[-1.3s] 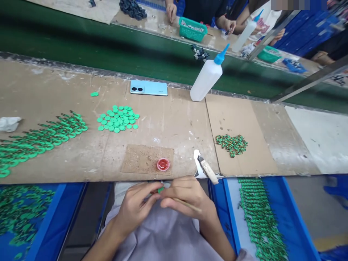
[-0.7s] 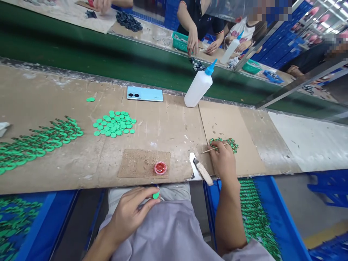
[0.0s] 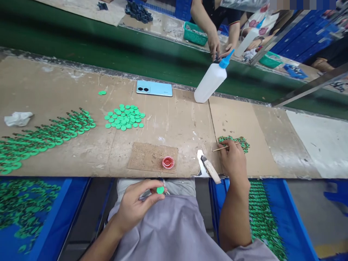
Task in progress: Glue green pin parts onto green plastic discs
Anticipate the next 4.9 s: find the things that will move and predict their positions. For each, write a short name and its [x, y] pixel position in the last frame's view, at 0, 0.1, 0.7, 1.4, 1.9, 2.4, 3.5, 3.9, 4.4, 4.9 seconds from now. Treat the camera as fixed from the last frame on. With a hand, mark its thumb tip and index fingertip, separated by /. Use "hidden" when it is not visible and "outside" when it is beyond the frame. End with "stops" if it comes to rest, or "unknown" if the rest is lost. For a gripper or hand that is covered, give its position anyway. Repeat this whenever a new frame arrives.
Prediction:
green plastic disc: [160, 190] [162, 190] [164, 191] [176, 185] [175, 185] [174, 187] [179, 199] [178, 197] [177, 198] [178, 200]
thin wooden glue stick: [225, 147] [226, 146] [237, 149] [198, 186] [195, 188] stops
green and brown pin part: hidden hidden hidden [183, 178] [180, 181] [178, 183] [179, 193] [178, 191] [176, 191] [178, 195]
left hand: [165, 193]/[165, 187] [167, 194]/[165, 188] [170, 195]/[169, 190] [184, 189]/[178, 182] [182, 190]/[178, 182] [183, 190]/[177, 185] [186, 201]/[177, 201] [184, 197]/[175, 201] [181, 200]/[173, 206] [183, 201]/[166, 211]
right hand: [221, 144]/[221, 144] [221, 144]/[221, 144] [226, 144]/[226, 145] [183, 180]/[185, 175] [180, 182]/[183, 180] [178, 183]/[181, 182] [178, 189]/[181, 187] [177, 187]/[179, 186] [176, 186]/[179, 186] [178, 189]/[181, 187]

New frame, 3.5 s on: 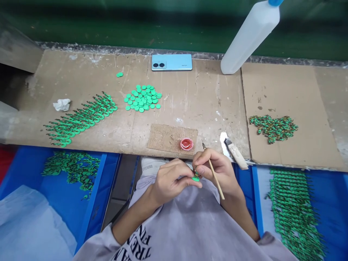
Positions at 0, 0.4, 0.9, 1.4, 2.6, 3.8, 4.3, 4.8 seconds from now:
left hand: [204, 182]/[194, 181] [201, 178]/[192, 180] [198, 180]/[189, 185] [200, 181]/[182, 188] [195, 174]/[183, 185] [194, 174]/[176, 186] [203, 181]/[188, 182] [198, 174]/[184, 177]

